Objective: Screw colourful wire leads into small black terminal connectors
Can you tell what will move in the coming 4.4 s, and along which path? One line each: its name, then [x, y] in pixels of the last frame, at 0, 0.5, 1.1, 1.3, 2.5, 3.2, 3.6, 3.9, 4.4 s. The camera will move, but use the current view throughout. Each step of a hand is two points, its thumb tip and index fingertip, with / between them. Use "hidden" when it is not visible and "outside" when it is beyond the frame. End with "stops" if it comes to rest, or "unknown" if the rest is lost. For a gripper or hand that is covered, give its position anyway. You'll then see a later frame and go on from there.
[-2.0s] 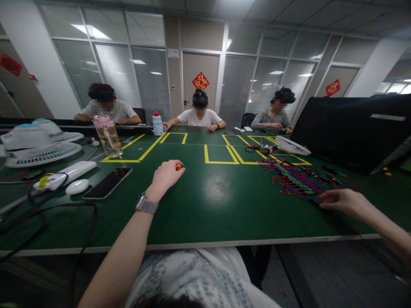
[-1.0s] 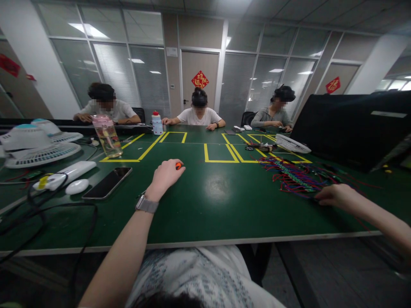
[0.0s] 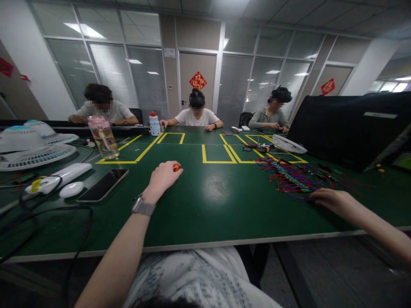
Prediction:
black terminal connector with wire leads: [308, 199] [309, 198] [316, 204] [310, 200] [309, 193] [311, 193] [311, 193] [310, 192] hidden
right hand: [315, 198]/[308, 199] [316, 197]/[310, 199] [321, 201]/[314, 202] [318, 199]/[312, 201] [314, 194]/[311, 194] [318, 196]/[314, 196] [317, 196]/[315, 195] [320, 190]/[315, 189] [271, 156]/[267, 153]

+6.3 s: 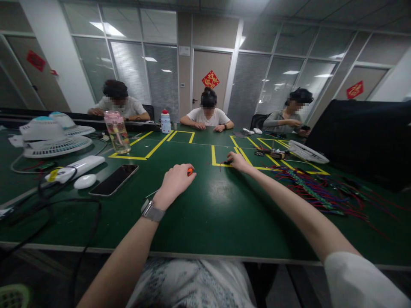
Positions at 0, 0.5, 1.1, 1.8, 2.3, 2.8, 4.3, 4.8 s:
orange and black screwdriver: [190, 170] [193, 167] [201, 173] [210, 180] [213, 180] [217, 180] [211, 177] [214, 171]
black terminal connector with wire leads: [227, 162] [211, 194] [210, 204] [210, 205] [211, 204] [209, 203] [209, 203] [209, 195]
left hand: [195, 173]/[194, 171] [197, 167]/[198, 164] [204, 159]/[200, 151] [217, 169]/[213, 161] [221, 173]/[221, 163] [228, 173]/[229, 165] [214, 160]/[218, 154] [218, 158]/[225, 154]
right hand: [232, 164]/[226, 158] [216, 196]/[211, 189] [216, 206]/[211, 194] [216, 207]/[211, 193] [216, 207]/[211, 194] [215, 207]/[214, 205] [214, 205]/[213, 203] [214, 197]/[213, 196]

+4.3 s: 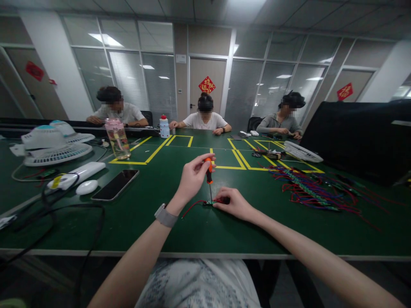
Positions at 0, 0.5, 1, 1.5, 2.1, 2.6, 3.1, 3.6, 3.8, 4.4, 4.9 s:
orange and black screwdriver: [209, 177] [212, 172] stops
black terminal connector with wire leads: [209, 204] [209, 196] stops
left hand: [212, 161]/[216, 156] [216, 160]/[222, 156] [212, 153]/[216, 151] [208, 154]/[212, 147] [215, 158]/[219, 152] [217, 157]/[222, 153] [212, 155]/[218, 150] [210, 154]/[216, 149] [213, 156]/[217, 151] [217, 159]/[219, 155] [215, 156]/[216, 151]
right hand: [214, 205]/[212, 204] [213, 198]/[212, 197] [212, 194]/[210, 192] stops

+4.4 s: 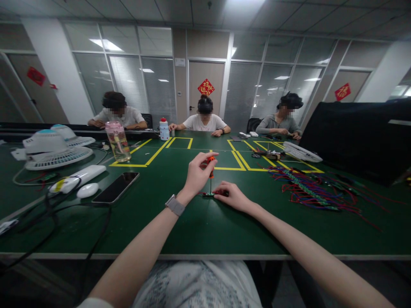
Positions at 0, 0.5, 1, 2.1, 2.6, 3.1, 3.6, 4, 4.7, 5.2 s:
left hand: [216, 161]/[218, 156] [214, 158]/[216, 153] [208, 157]/[215, 151] [213, 159]/[216, 155] [216, 161]/[217, 155] [211, 159]/[216, 151] [211, 158]/[217, 152] [215, 161]/[217, 157] stops

